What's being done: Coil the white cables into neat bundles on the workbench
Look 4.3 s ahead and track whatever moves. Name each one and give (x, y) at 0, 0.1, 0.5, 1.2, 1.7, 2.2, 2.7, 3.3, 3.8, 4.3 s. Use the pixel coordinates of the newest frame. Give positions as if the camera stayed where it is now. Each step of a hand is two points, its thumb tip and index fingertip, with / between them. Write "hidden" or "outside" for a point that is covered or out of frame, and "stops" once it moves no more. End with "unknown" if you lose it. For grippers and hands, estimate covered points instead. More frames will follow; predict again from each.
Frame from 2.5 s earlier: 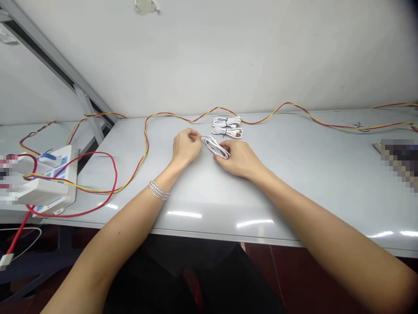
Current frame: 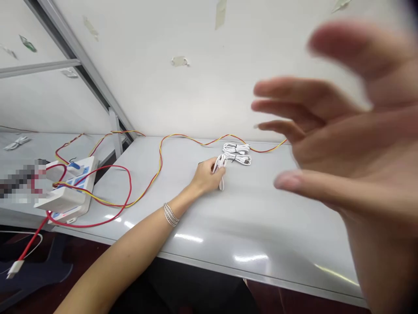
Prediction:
right hand: (255, 168)/(258, 99) (240, 161)/(244, 125) (214, 167)/(221, 172) (224, 163)/(225, 161) (226, 163)/(230, 161) (220, 170)/(219, 163) (214, 182)/(214, 168) (224, 171)/(222, 166) (224, 171)/(219, 158) (221, 169)/(218, 164)

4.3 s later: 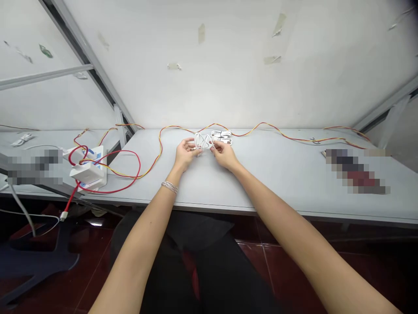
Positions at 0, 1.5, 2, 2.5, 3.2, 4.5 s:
left hand: (203, 150)/(194, 140) (203, 148)/(195, 140) (204, 148)/(196, 141) (207, 151)/(203, 143) stops
right hand: (209, 148)/(207, 145) (205, 151)/(209, 151) (205, 152)/(210, 152) (204, 152)/(207, 149) (202, 154)/(210, 150) (202, 155)/(202, 152)

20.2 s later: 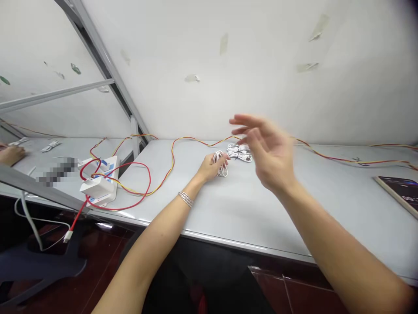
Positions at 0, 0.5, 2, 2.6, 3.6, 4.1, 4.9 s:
left hand: (230, 154)/(229, 161) (224, 148)/(230, 153) (220, 150)/(218, 150) (221, 150)/(219, 145) (219, 156)/(218, 148) (220, 161)/(221, 156) (224, 160)/(220, 155)
right hand: (259, 129)/(235, 121) (213, 174)/(217, 167) (223, 159)/(222, 156) (222, 165)/(214, 161) (231, 159)/(228, 157) (235, 155)/(235, 155) (231, 158)/(232, 158)

